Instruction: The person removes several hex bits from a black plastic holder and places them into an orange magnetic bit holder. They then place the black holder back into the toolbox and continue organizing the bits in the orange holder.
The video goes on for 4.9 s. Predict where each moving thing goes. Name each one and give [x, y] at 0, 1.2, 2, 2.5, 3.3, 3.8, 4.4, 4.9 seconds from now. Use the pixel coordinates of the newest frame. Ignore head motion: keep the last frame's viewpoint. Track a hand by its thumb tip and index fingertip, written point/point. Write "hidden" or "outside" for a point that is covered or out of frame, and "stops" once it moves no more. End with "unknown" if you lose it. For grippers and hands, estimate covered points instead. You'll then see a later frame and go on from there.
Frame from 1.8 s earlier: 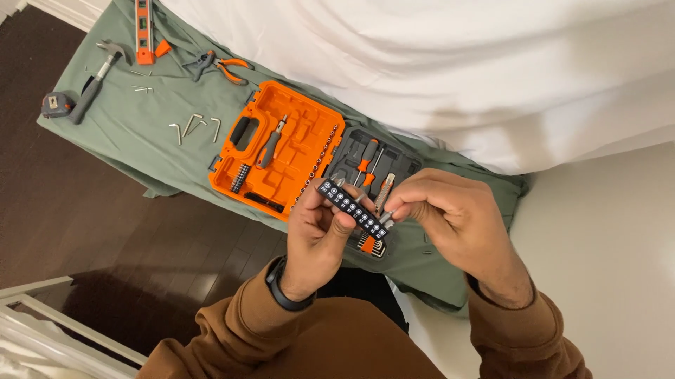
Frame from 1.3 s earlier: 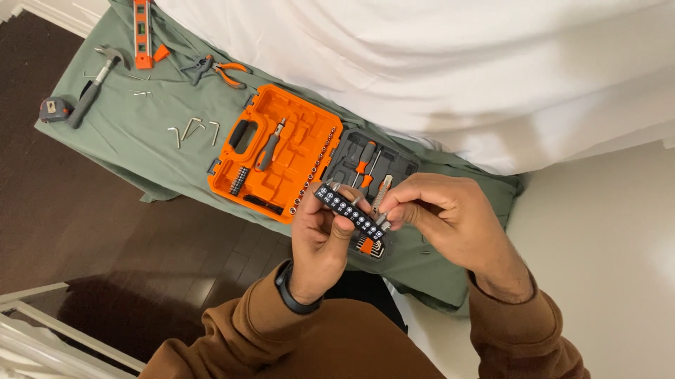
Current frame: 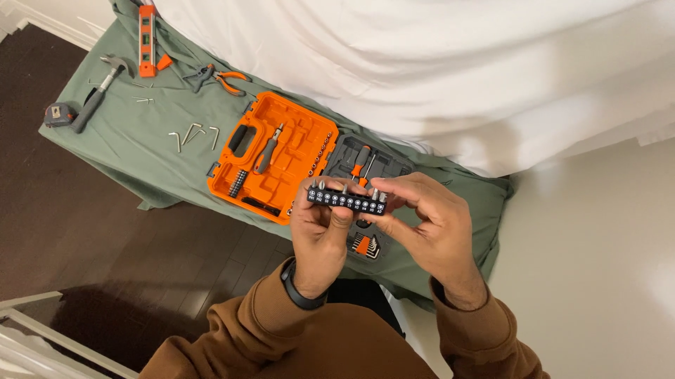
black plastic bit holder: [346, 201] [361, 212] [362, 205] [356, 206] [372, 212] [395, 229] [392, 234] [394, 237]
silver screwdriver bit: [376, 194] [388, 207] hidden hidden hidden hidden hidden hidden
silver screwdriver bit: [421, 250] [421, 250] [421, 250] [416, 254] [436, 215] [427, 215] [417, 216] [424, 213]
left hand: [339, 205]/[340, 191] [356, 218]/[354, 203] [359, 207]/[355, 199] [354, 207]/[351, 201] [370, 213]/[368, 205] [394, 231]/[395, 220] [388, 236]/[391, 223] [390, 240]/[394, 226]
right hand: [368, 213]/[376, 178] [378, 227]/[388, 196] [458, 203]/[462, 194] [418, 258]/[417, 251] [439, 217]/[438, 206] [441, 214]/[438, 207] [430, 215]/[426, 208] [436, 213]/[434, 203]

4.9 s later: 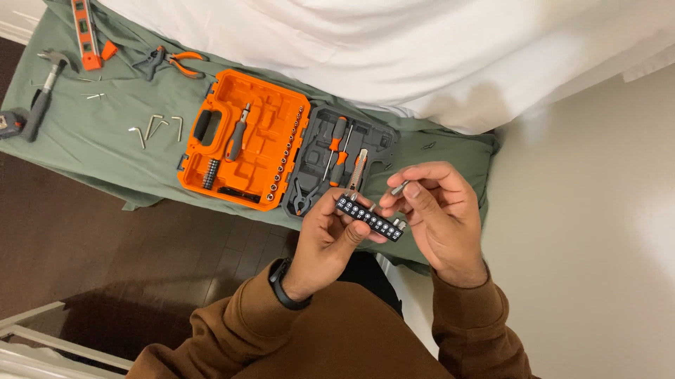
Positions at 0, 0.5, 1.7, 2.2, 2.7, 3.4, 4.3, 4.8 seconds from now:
black plastic bit holder: [369, 218] [372, 215] [381, 213] [386, 216] [381, 221] [376, 227] [372, 237] [370, 245]
silver screwdriver bit: [399, 188] [405, 185] [408, 186] [396, 196] [385, 202] [366, 210] [369, 225] [366, 231]
left hand: [364, 222]/[369, 206] [367, 220]/[371, 203] [375, 217]/[379, 199] [385, 223]/[386, 204] [383, 227]/[380, 208] [374, 229]/[370, 215] [374, 239]/[367, 227] [378, 246]/[369, 235]
right hand: [410, 187]/[407, 177] [407, 192]/[411, 176] [418, 188]/[417, 177] [405, 198]/[406, 187] [394, 203]/[400, 191] [376, 214]/[379, 204] [373, 232]/[371, 217] [374, 240]/[370, 227]

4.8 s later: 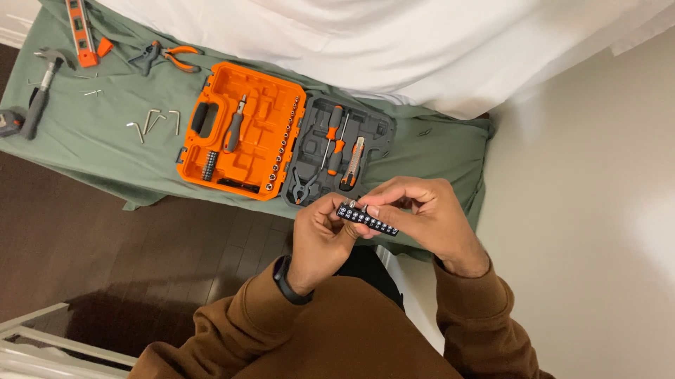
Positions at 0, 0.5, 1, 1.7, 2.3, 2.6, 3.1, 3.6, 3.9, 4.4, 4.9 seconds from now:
black plastic bit holder: [367, 220] [367, 206] [380, 200] [380, 188] [370, 180] [338, 171] [325, 178] [334, 172] [348, 169] [366, 146] [382, 149]
silver screwdriver bit: [363, 207] [362, 196] [374, 187] [373, 176] hidden hidden hidden hidden hidden hidden hidden
silver screwdriver bit: hidden hidden hidden hidden hidden [406, 192] [399, 196] [398, 154] [398, 153] [404, 120] [421, 119]
left hand: [374, 220]/[365, 211] [362, 210]/[353, 205] [369, 194]/[370, 200] [369, 181]/[369, 191] [361, 178]/[359, 183] [332, 170]/[337, 170] [319, 177]/[324, 176] [327, 170]/[331, 168] [341, 166]/[344, 160] [359, 142]/[359, 133] [373, 144]/[375, 128]
right hand: [370, 214]/[366, 201] [361, 226]/[360, 187] [366, 206]/[370, 173] [366, 194]/[368, 170] [360, 198]/[364, 159] [408, 161]/[408, 156] [399, 200]/[401, 193] [401, 157]/[406, 143] [403, 158]/[407, 132] [412, 125]/[409, 105] [430, 122]/[428, 104]

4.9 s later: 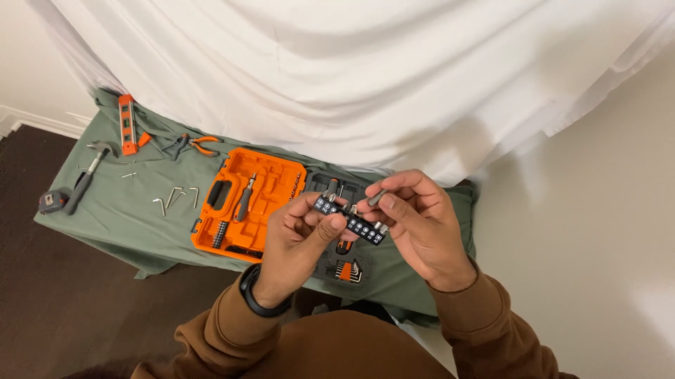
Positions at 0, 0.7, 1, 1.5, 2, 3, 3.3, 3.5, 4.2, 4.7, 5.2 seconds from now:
black plastic bit holder: [349, 220] [349, 232] [348, 235] [341, 236] [337, 236] [354, 239] stops
silver screwdriver bit: [377, 197] [381, 206] [380, 210] [372, 212] [366, 216] [371, 223] [383, 227] [386, 228] [388, 235] [388, 236] [378, 234]
left hand: [341, 217]/[344, 204] [341, 228]/[345, 217] [339, 231]/[344, 219] [332, 232]/[337, 219] [327, 234]/[332, 218] [345, 240]/[347, 222] [348, 242]/[352, 223] [349, 243]/[353, 223] [352, 237]/[351, 223] [350, 238]/[352, 224] [348, 233]/[349, 229]
right hand: [384, 199]/[382, 186] [382, 213]/[384, 191] [383, 216]/[384, 192] [377, 216]/[377, 198] [373, 219]/[374, 203] [381, 220]/[379, 209] [391, 223]/[387, 213] [393, 225]/[391, 211] [391, 232]/[392, 220] [390, 233]/[391, 220] [363, 272]/[379, 217]

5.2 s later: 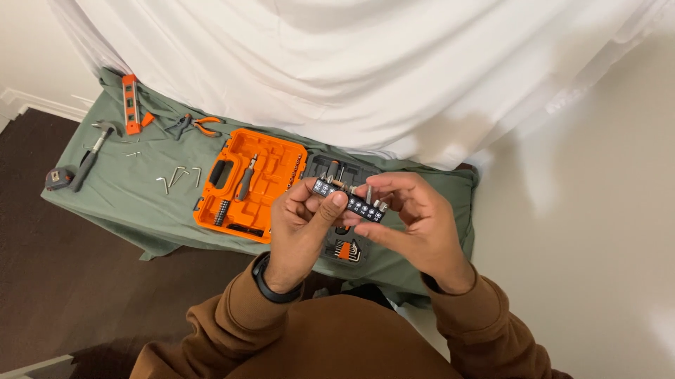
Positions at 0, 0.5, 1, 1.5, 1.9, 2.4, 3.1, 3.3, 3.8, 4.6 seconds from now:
black plastic bit holder: [348, 201] [343, 203] [335, 198] [337, 189] [356, 188] [352, 196] [339, 202] [339, 202] [343, 202] [338, 217]
silver screwdriver bit: [369, 195] [364, 196] [354, 195] [356, 186] hidden hidden hidden hidden hidden hidden
silver screwdriver bit: hidden hidden hidden hidden hidden [380, 186] [383, 206] [379, 209] [380, 199] [368, 197]
left hand: [340, 195]/[342, 194] [334, 197]/[336, 198] [324, 192]/[326, 192] [330, 186]/[333, 185] [348, 183]/[351, 187] [346, 192]/[347, 194] [332, 196]/[335, 199] [334, 197]/[336, 199] [336, 197]/[340, 197] [329, 214]/[334, 206]
right hand: [354, 232]/[370, 178] [352, 224]/[367, 182] [342, 214]/[350, 184] [343, 202]/[351, 173] [362, 198]/[371, 175] [397, 203]/[397, 193] [383, 207]/[384, 203] [379, 212]/[380, 206] [381, 201]/[382, 197] [366, 202]/[365, 187]

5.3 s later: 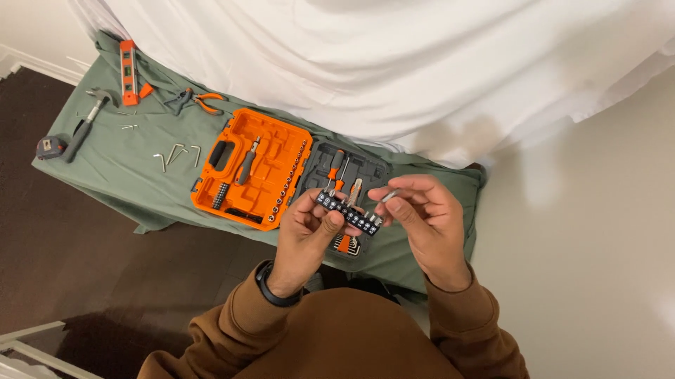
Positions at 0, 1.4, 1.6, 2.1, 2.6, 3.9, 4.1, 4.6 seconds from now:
black plastic bit holder: [347, 213] [378, 216] [377, 219] [375, 229] stops
silver screwdriver bit: [388, 196] [416, 202] [414, 202] [417, 210] [419, 213] [406, 214] [402, 217] [395, 226]
left hand: [338, 212]/[344, 200] [372, 216]/[376, 200] [371, 218]/[374, 204] [369, 229]/[373, 213] [369, 233]/[373, 217] [370, 232]/[372, 213] [371, 234]/[372, 213] [369, 238]/[370, 215]
right hand: [391, 201]/[391, 183] [426, 200]/[422, 193] [426, 204]/[424, 195] [432, 213]/[426, 206] [427, 217]/[423, 205] [412, 218]/[414, 206] [407, 223]/[410, 208] [399, 229]/[402, 217]

